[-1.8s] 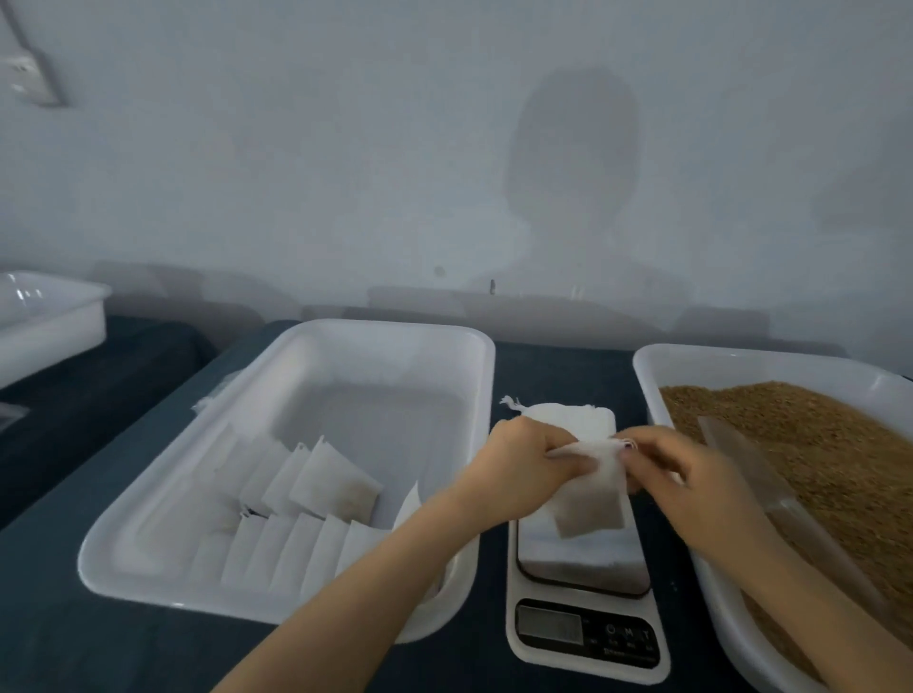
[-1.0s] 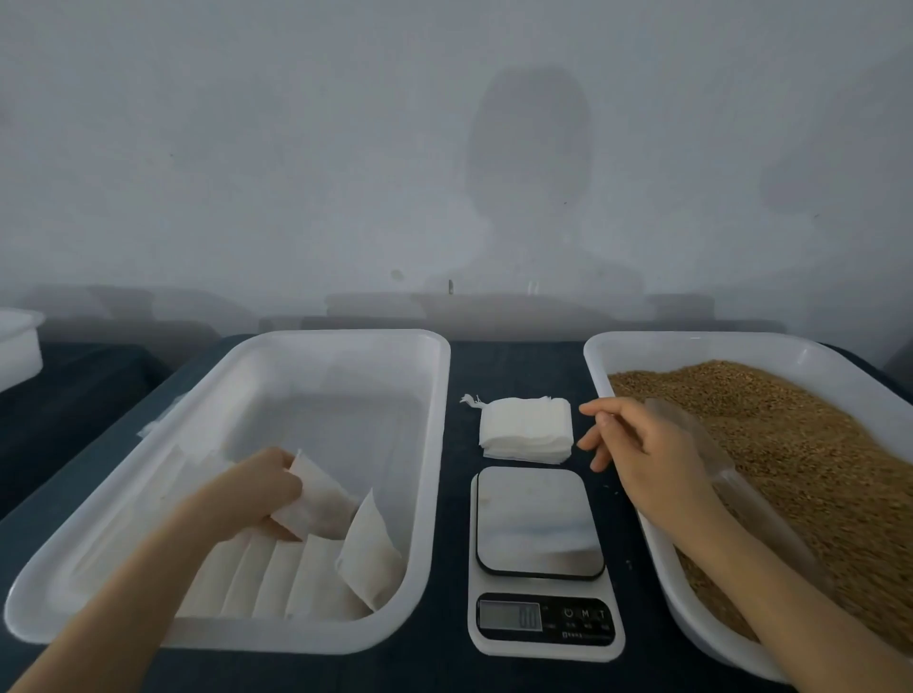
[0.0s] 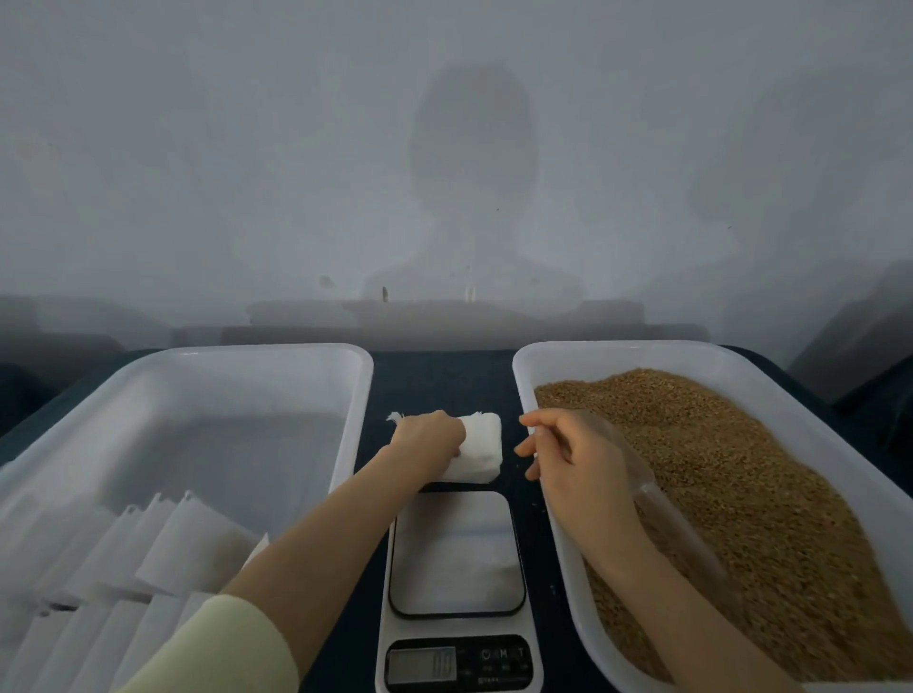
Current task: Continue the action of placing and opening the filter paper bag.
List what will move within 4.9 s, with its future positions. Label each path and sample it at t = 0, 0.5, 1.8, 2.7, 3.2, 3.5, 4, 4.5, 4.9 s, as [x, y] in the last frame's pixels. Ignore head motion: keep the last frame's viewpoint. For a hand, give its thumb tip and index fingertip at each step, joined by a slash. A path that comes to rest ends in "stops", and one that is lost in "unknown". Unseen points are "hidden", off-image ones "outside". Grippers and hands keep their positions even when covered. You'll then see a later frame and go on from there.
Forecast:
white filter paper bag: [471, 434] [411, 416] [462, 493] [458, 488] [468, 479] [456, 471] [463, 486] [452, 481] [449, 485]
left hand: [436, 451]/[437, 447] [388, 394]/[390, 417] [460, 470]/[457, 499] [482, 510]/[469, 522] [454, 466]/[444, 460] [416, 431]/[432, 453] [483, 542]/[482, 440] [465, 500]/[454, 436] [482, 509]/[462, 442]
right hand: [537, 426]/[519, 422] [522, 438]/[506, 429] [453, 493]/[466, 505] [475, 495]/[468, 514] [471, 475]/[473, 485] [471, 462]/[468, 468] [465, 489]/[456, 498] [454, 507]/[444, 491] [459, 500]/[453, 488]

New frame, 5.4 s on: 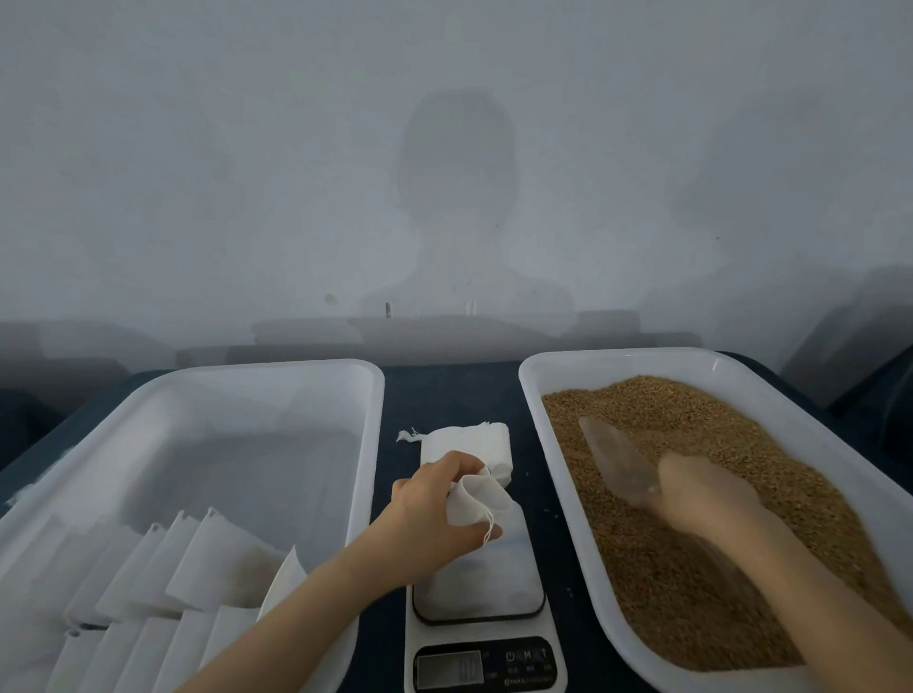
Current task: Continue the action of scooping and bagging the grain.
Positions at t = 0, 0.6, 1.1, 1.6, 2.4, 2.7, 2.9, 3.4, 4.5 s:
white filter paper bag: [478, 506] [478, 511] [479, 511] [479, 513] [473, 508] [471, 512] [476, 517] [480, 525] [479, 527]
clear plastic scoop: [646, 490] [740, 452] [659, 455] [661, 470] [609, 487] [593, 494] [587, 497] [588, 485] [510, 455]
left hand: [500, 528]/[484, 472] [501, 537]/[490, 475] [498, 539]/[489, 477] [500, 538]/[491, 476] [503, 531]/[491, 468] [504, 534]/[490, 475] [512, 546]/[492, 479] [514, 567]/[502, 487] [509, 539]/[490, 483]
right hand: [632, 495]/[659, 495] [750, 462]/[748, 442] [664, 467]/[658, 453] [680, 493]/[667, 458] [638, 506]/[608, 460] [613, 503]/[586, 458] [600, 490]/[575, 446] [595, 469]/[569, 428] [546, 390]/[539, 415]

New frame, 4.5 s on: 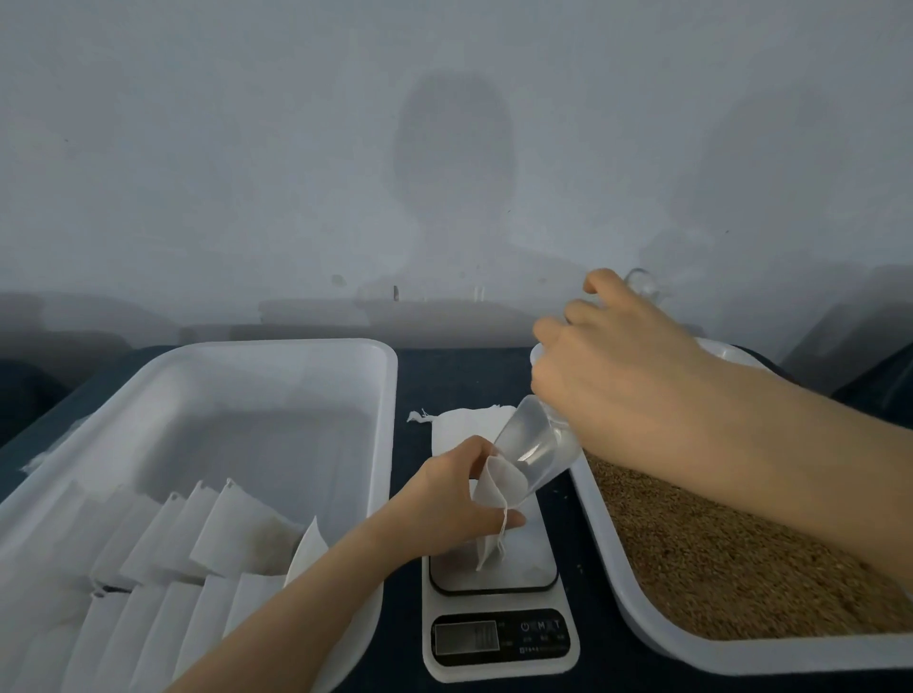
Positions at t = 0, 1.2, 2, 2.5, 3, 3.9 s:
clear plastic scoop: [549, 424] [663, 442] [678, 432] [675, 432] [615, 438] [568, 420]
right hand: [578, 367]/[573, 389] [687, 453]/[668, 433] [690, 453]/[683, 426] [702, 458]/[678, 415] [641, 445]/[609, 406] [642, 395]/[586, 390]

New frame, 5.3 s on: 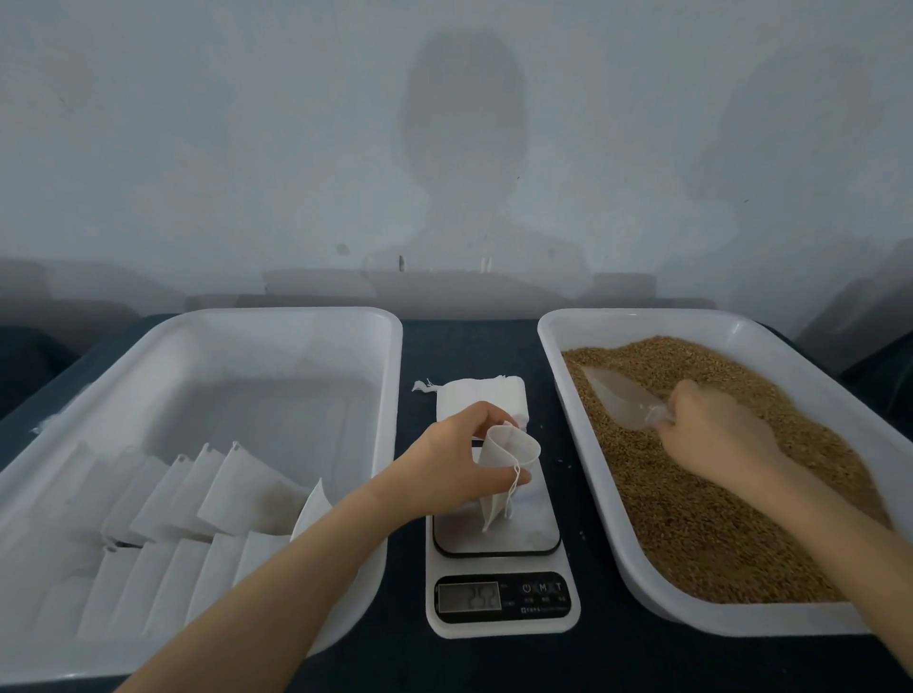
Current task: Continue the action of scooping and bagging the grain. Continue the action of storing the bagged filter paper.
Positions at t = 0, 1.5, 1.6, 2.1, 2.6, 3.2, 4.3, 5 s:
clear plastic scoop: [649, 410] [641, 431] stops
left hand: [529, 470]/[514, 421] [506, 441]/[509, 408] [505, 436]/[510, 410] [506, 439]/[477, 444] [483, 439]/[498, 427] [483, 438]/[495, 426] [498, 442]/[499, 425] [505, 457]/[506, 447]
right hand: [653, 408]/[673, 411] [522, 434]/[521, 440] [528, 431]/[522, 433] [520, 445]/[518, 401] [529, 435]/[518, 407] [528, 434]/[511, 404] [525, 439]/[510, 399] [516, 461]/[499, 418]

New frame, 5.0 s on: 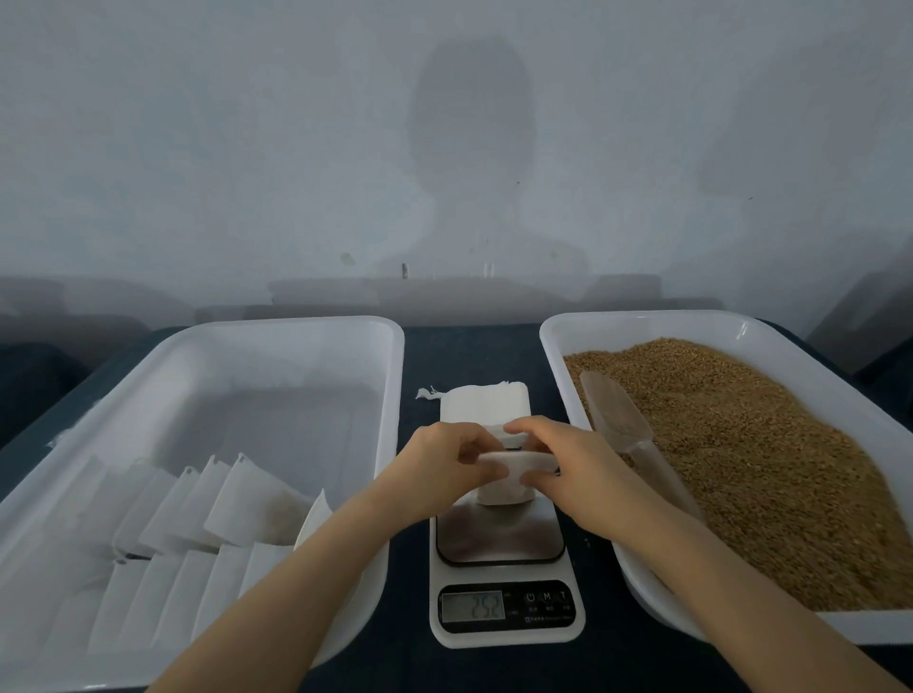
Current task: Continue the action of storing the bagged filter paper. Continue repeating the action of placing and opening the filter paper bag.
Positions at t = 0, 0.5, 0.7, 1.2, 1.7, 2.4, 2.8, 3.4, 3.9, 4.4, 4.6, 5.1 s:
white filter paper bag: [508, 474] [507, 480] [473, 422] [311, 463] [303, 492] [284, 498] stops
white filter paper bag: hidden hidden hidden hidden hidden hidden [499, 401] [501, 403] [480, 401] [482, 418] [476, 413] [484, 418]
left hand: [506, 464]/[507, 454] [512, 458]/[510, 473] [465, 404]/[461, 427] [289, 474]/[299, 491] [287, 472]/[268, 509] [451, 391]/[443, 367] [446, 416]/[456, 412] [456, 402]/[460, 415] [465, 386]/[472, 385] [461, 416]/[466, 407] [458, 405]/[462, 394] [466, 402]/[444, 384]
right hand: [518, 468]/[500, 425] [512, 449]/[500, 417] [537, 418]/[527, 387] [553, 411]/[534, 386] [554, 416]/[533, 390] [575, 403]/[558, 381] [576, 399]/[556, 380] [577, 402]/[558, 383] [546, 407]/[539, 386] [519, 431]/[526, 387] [518, 436]/[524, 393] [524, 436]/[533, 388]

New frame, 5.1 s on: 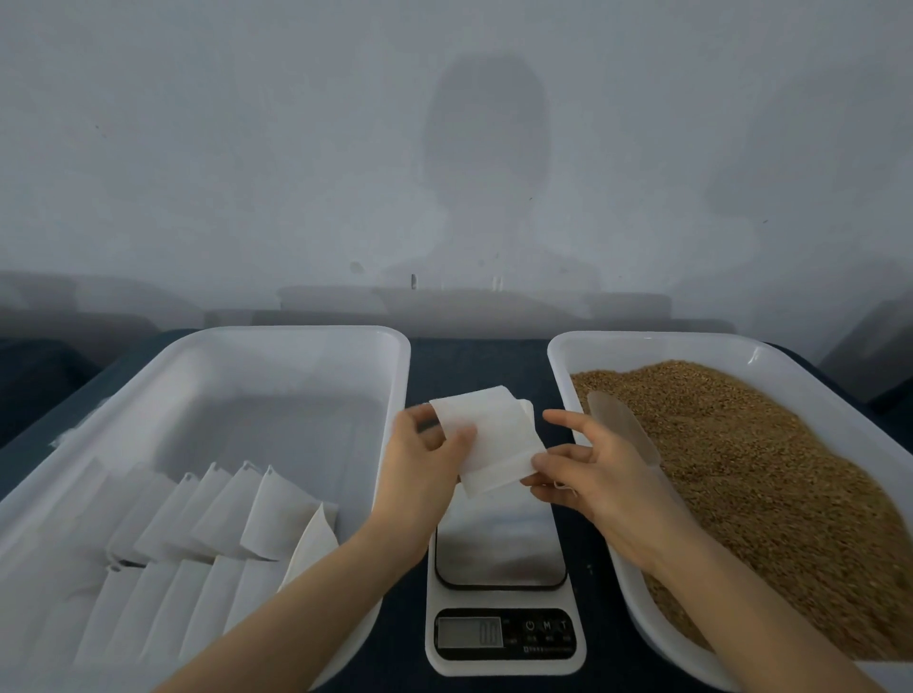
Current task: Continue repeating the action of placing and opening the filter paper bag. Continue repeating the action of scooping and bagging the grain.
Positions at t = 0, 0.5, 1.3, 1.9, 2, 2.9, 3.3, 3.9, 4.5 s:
white filter paper bag: [488, 437] [540, 449] [510, 472] [510, 450] [500, 436] [514, 442] [523, 465] [508, 460] [514, 475]
left hand: [470, 420]/[449, 400] [529, 481]/[530, 464] [525, 484]/[520, 489] [521, 470]/[508, 480] [531, 483]/[521, 490] [461, 418]/[472, 431] [554, 515]/[538, 423] [535, 485]/[505, 413] [513, 511]/[510, 447]
right hand: [528, 458]/[540, 409] [531, 446]/[551, 402] [518, 460]/[508, 466] [528, 468]/[504, 470] [525, 461]/[509, 475] [523, 447]/[523, 455] [538, 468]/[537, 489] [534, 450]/[522, 441] [525, 467]/[514, 469]

